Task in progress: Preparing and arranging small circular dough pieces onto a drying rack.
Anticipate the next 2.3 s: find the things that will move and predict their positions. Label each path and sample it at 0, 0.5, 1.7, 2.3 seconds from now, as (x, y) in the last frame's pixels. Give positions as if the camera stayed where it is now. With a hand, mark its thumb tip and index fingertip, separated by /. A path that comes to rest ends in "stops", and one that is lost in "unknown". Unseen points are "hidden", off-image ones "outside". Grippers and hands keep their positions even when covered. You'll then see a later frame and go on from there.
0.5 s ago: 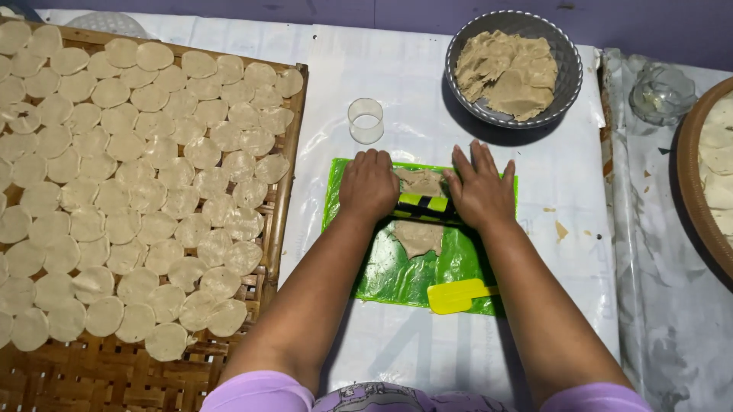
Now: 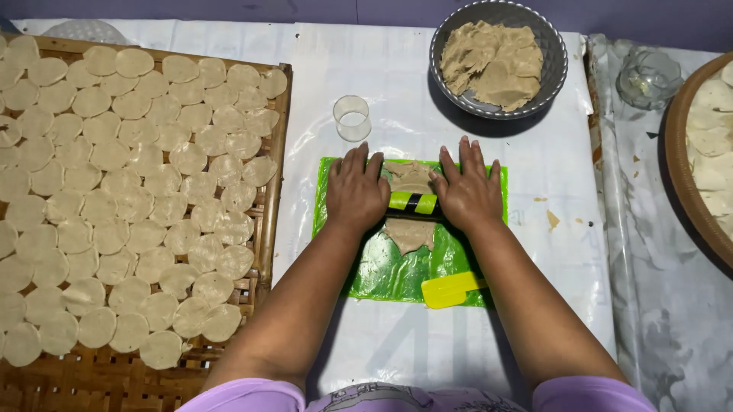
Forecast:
green and black rolling pin: (412, 204) (415, 251) (336, 188) (331, 184)
yellow plastic spatula: (454, 288) (454, 288) (449, 173) (467, 245)
left hand: (382, 178)/(378, 157) (366, 269)/(377, 233) (338, 258)/(316, 236) (333, 254)/(313, 232)
right hand: (432, 173)/(443, 152) (435, 264)/(446, 228) (465, 186)/(470, 181) (516, 249)/(486, 242)

